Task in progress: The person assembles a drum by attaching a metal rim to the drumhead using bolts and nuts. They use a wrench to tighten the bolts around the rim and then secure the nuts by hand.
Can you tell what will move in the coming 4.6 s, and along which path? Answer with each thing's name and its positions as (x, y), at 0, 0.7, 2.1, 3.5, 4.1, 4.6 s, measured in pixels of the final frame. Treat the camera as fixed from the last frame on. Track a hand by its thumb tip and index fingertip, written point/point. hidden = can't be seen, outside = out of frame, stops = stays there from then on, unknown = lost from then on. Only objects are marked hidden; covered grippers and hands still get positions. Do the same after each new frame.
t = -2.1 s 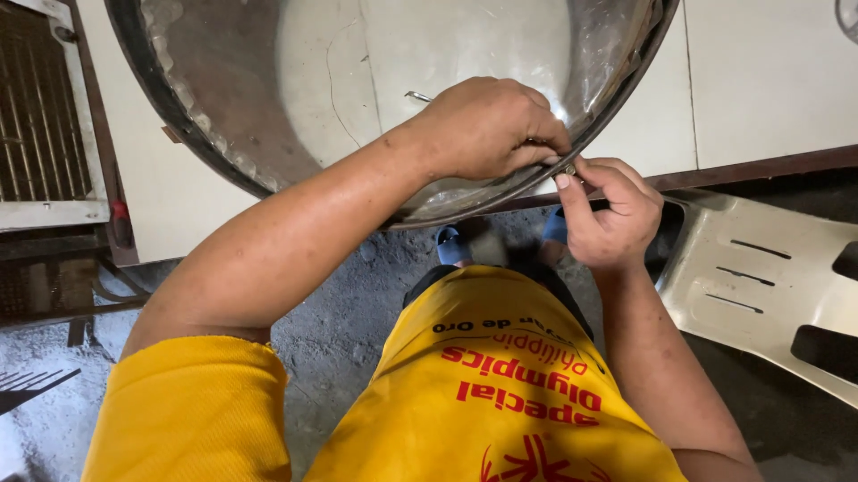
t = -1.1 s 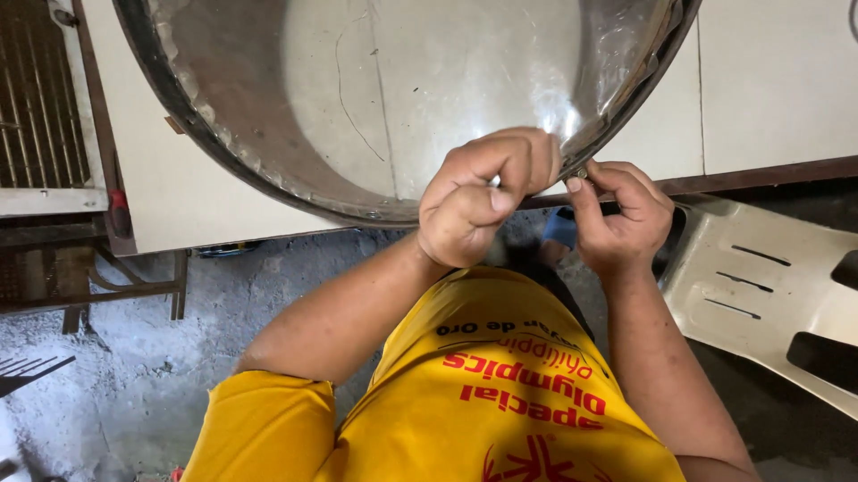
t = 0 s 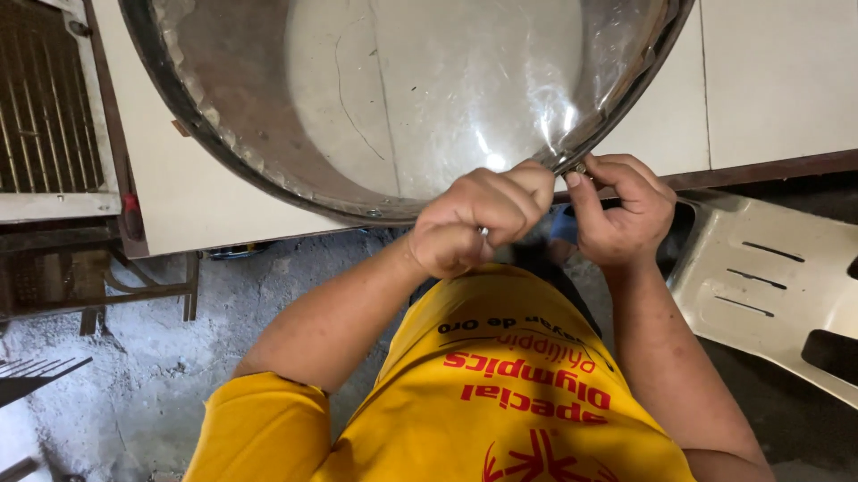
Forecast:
small silver metal wrench: (516, 198) hidden hidden (525, 170) (553, 148) (572, 133)
left hand: (495, 256)/(470, 243) (654, 99)/(623, 123) (527, 234)/(497, 234) (528, 192)/(518, 193) (688, 3)/(661, 47) outside/(664, 7)

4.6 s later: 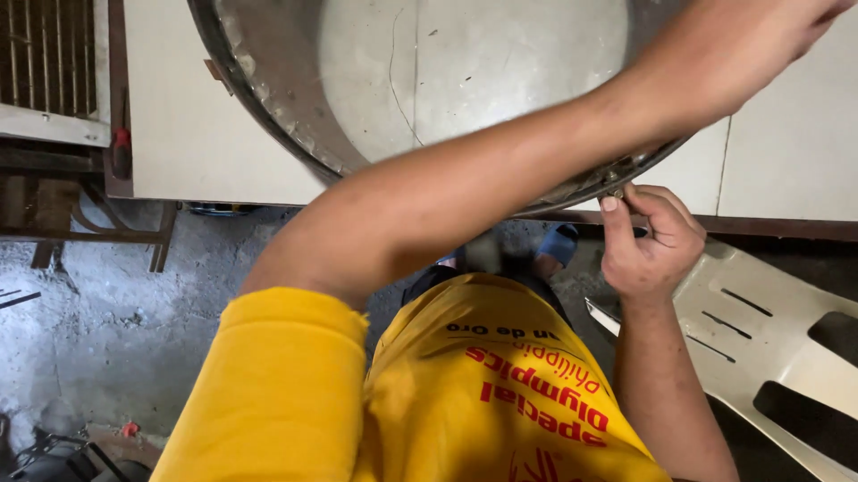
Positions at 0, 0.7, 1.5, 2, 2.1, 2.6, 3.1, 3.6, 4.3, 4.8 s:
small silver metal wrench: (633, 155) (586, 222) (640, 155) (621, 173) (610, 187) (622, 194) (623, 163) hidden hidden hidden
left hand: (818, 17)/(761, 49) (606, 244)/(564, 240) (808, 43)/(774, 75) (623, 187)/(608, 193) (615, 206)/(598, 211) (638, 211)/(610, 219) (801, 39)/(774, 45) (667, 155)/(652, 177) (788, 37)/(764, 69) (786, 81)/(766, 128)
right hand: (611, 196)/(622, 190) (616, 187)/(615, 207) (611, 196)/(621, 189) (609, 193)/(615, 195) (609, 194)/(616, 194) (613, 188)/(611, 210) (608, 195)/(619, 187) (613, 197)/(619, 201) (609, 197)/(620, 190) (610, 189)/(613, 195)

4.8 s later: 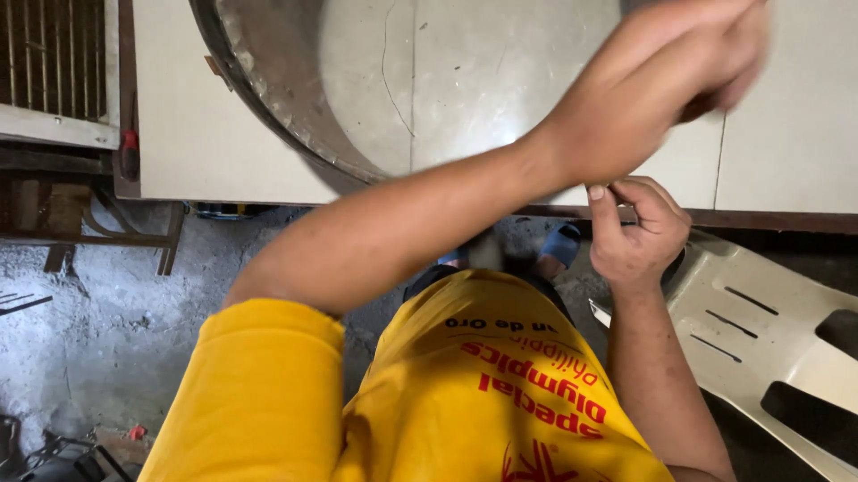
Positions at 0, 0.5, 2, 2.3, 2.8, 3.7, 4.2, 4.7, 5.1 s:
small silver metal wrench: hidden hidden hidden (583, 165) hidden hidden (588, 125) (610, 150) (627, 169)
left hand: (745, 49)/(733, 100) (584, 209)/(567, 222) (662, 67)/(643, 106) (609, 134)/(598, 154) (590, 208)/(567, 225) (777, 25)/(783, 66) (595, 135)/(591, 160) (603, 196)/(575, 218) (642, 174)/(618, 198)
right hand: (599, 177)/(603, 184) (603, 178)/(599, 192) (601, 185)/(611, 177) (599, 182)/(608, 179) (602, 186)/(606, 192) (599, 191)/(610, 184) (595, 189)/(605, 184) (604, 185)/(601, 211) (603, 190)/(605, 225)

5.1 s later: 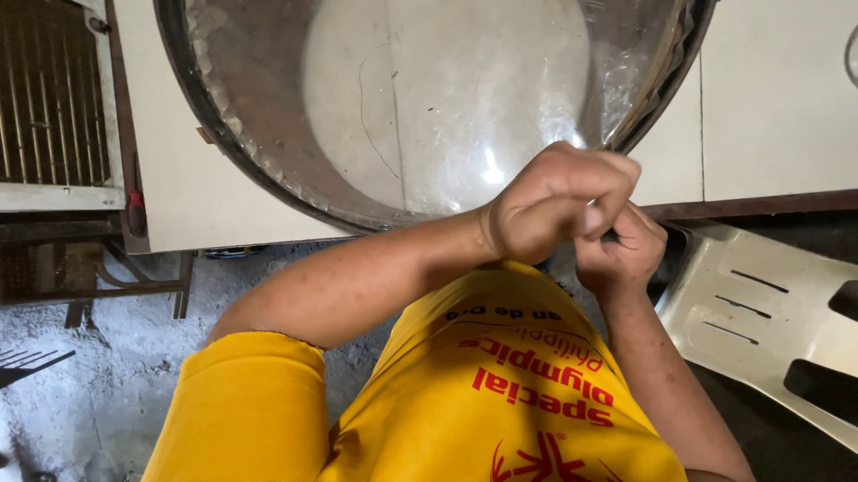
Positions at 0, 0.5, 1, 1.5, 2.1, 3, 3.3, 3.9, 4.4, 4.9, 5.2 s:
small silver metal wrench: (593, 204) (585, 199) (578, 194) hidden hidden hidden hidden hidden hidden (571, 188) (569, 205)
left hand: (605, 210)/(589, 230) (725, 33)/(715, 75) (586, 211)/(582, 229) (568, 248)/(554, 267) (546, 255)/(520, 270) (684, 48)/(643, 110) (567, 210)/(548, 225) (645, 152)/(627, 189) (697, 30)/(669, 71) (585, 198)/(576, 216) (585, 220)/(567, 232)
right hand: (584, 207)/(592, 240) (581, 209)/(591, 201) (579, 209)/(589, 235) (589, 200)/(588, 228) (580, 202)/(586, 211) (579, 210)/(590, 200) (578, 208)/(585, 209) (586, 207)/(593, 228) (580, 210)/(591, 200) (580, 202)/(581, 214) (584, 201)/(580, 218)

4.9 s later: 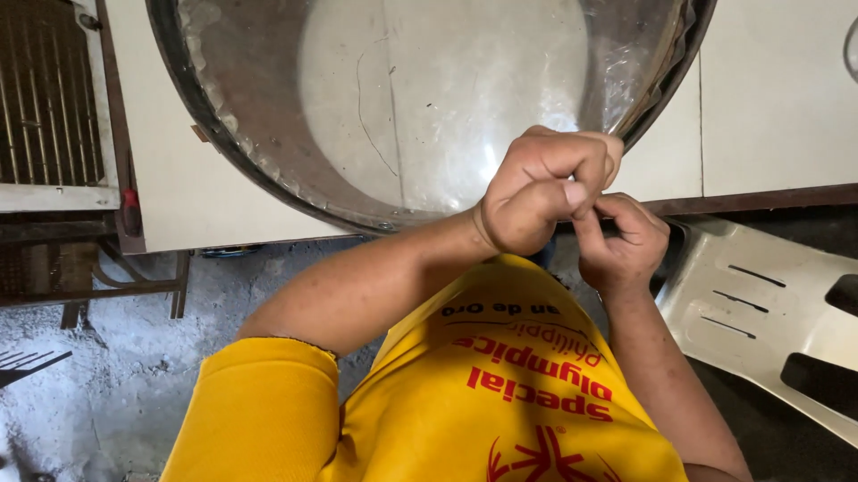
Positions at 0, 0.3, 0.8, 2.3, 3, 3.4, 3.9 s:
small silver metal wrench: (572, 181) (570, 198) hidden hidden (652, 120) (636, 152) (605, 188)
left hand: (587, 191)/(577, 209) (587, 213)/(568, 226) (729, 47)/(705, 95) (734, 41)/(702, 87) (676, 140)/(716, 77) (626, 165)/(637, 142) (580, 204)/(592, 192)
right hand: (580, 195)/(581, 208) (584, 194)/(580, 211) (580, 204)/(590, 194) (578, 205)/(590, 195) (700, 182)/(753, 65) (636, 152)/(632, 118) (636, 184)/(627, 169)

